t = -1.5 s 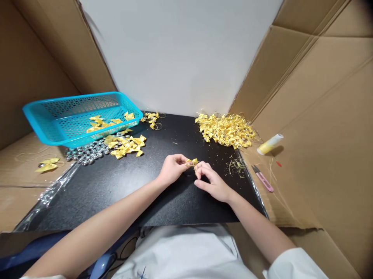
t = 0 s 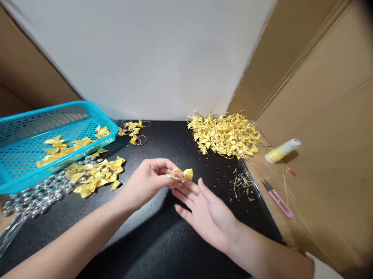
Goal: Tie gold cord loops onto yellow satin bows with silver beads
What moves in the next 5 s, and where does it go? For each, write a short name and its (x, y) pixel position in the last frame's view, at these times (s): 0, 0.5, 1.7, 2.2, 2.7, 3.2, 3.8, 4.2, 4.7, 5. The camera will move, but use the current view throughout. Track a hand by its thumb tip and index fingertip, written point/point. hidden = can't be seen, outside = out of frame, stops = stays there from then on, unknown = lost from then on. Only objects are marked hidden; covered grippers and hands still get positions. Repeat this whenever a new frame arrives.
yellow satin bow with silver bead: (185, 174) (189, 175) (185, 211) (186, 184) (185, 180) (185, 180) (186, 181) (187, 183) (187, 186) (188, 186)
thin gold cord: (198, 195) (194, 185) (201, 180) (190, 174) (192, 184) (193, 184) (193, 185) (192, 188) stops
left hand: (184, 176)/(178, 178) (187, 179)/(179, 180) (183, 207)/(177, 203) (185, 183)/(176, 179) (184, 182)/(184, 176) (185, 182)/(184, 180) (185, 183)/(184, 180) (186, 185)/(184, 183) stops
right hand: (197, 179)/(183, 183) (215, 172)/(213, 176) (213, 143)/(212, 147) (209, 169)/(206, 167) (198, 182)/(196, 188) (199, 182)/(196, 188) (199, 183)/(196, 188) stops

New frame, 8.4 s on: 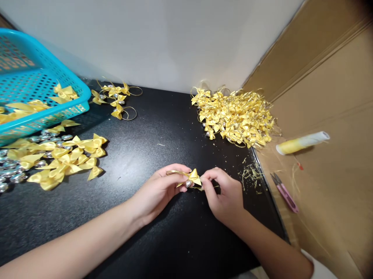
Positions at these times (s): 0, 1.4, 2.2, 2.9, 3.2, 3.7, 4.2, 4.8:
left hand: (193, 179)/(190, 174) (193, 182)/(191, 182) (195, 182)/(191, 179) (195, 181)/(190, 177) (195, 181)/(189, 178) (194, 180)/(188, 178) (197, 177)/(195, 173) (197, 178)/(193, 175)
right hand: (206, 177)/(203, 186) (206, 176)/(203, 186) (206, 178)/(203, 187) (201, 178)/(201, 187) (201, 176)/(203, 186) (196, 177)/(200, 185) (195, 177)/(196, 182) (196, 175)/(200, 182)

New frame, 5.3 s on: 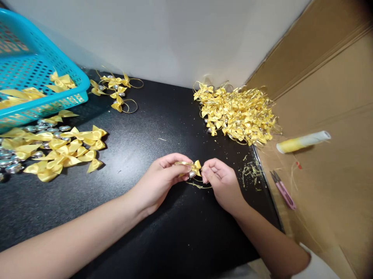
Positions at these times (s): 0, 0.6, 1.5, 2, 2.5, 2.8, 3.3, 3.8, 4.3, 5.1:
yellow satin bow with silver bead: (195, 168) (195, 170) (197, 174) (196, 172) (197, 174) (197, 174) (196, 176) (197, 176) (197, 176) (195, 172)
thin gold cord: (199, 180) (203, 172) (204, 177) (204, 174) (203, 175) (204, 175) (204, 177) (203, 177) (202, 183) hidden
left hand: (195, 168)/(192, 167) (194, 170)/(193, 165) (197, 173)/(198, 170) (195, 172)/(195, 173) (196, 174)/(194, 174) (197, 175)/(196, 176) (197, 176)/(196, 176) (198, 172)/(190, 171) (200, 174)/(189, 171) (197, 173)/(187, 169)
right hand: (202, 167)/(204, 175) (207, 169)/(206, 176) (208, 171)/(205, 180) (209, 171)/(207, 179) (209, 171)/(205, 180) (209, 172)/(204, 180) (208, 172)/(203, 182) (208, 170)/(207, 180) (203, 171)/(204, 180) (201, 171)/(200, 180)

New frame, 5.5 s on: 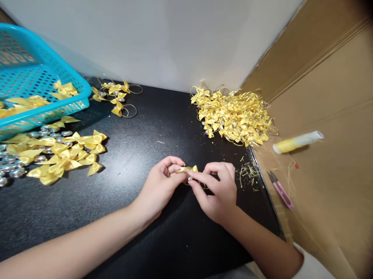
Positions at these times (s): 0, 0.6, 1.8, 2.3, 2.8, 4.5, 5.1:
yellow satin bow with silver bead: (191, 170) (190, 173) (187, 166) (186, 163) (183, 159) (184, 160) (192, 172)
thin gold cord: hidden (193, 166) (224, 171) (228, 185) (216, 203) (230, 172) (192, 192)
left hand: (192, 173)/(183, 167) (191, 175)/(186, 172) (190, 168)/(185, 162) (187, 165)/(188, 161) (185, 160)/(182, 155) (185, 162)/(184, 159) (193, 168)/(193, 166)
right hand: (195, 178)/(190, 175) (196, 173)/(194, 173) (294, 183)/(291, 187) (303, 228)/(301, 229) (276, 267)/(289, 271) (346, 218)/(348, 202) (195, 177)/(192, 182)

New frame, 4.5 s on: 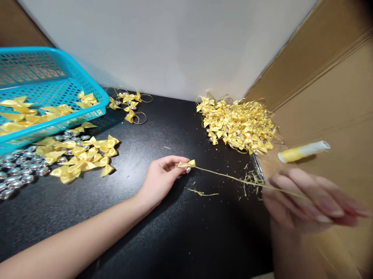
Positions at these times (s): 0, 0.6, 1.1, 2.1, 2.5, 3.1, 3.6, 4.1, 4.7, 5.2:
yellow satin bow with silver bead: (189, 165) (196, 177) stops
thin gold cord: (233, 178) (196, 197) (198, 192) (198, 193) stops
left hand: (189, 167)/(189, 164) (197, 174)/(197, 171) (197, 176)/(197, 172) (197, 182)/(197, 176) (197, 182)/(196, 177) (196, 180)/(193, 176) (196, 178)/(193, 177) (193, 181)/(192, 179) (194, 178)/(193, 179) (195, 177)/(193, 179)
right hand: (347, 227)/(349, 212) (198, 182)/(196, 187) (206, 181)/(199, 184) (204, 183)/(200, 189) (205, 184)/(201, 191) (201, 185)/(199, 189) stops

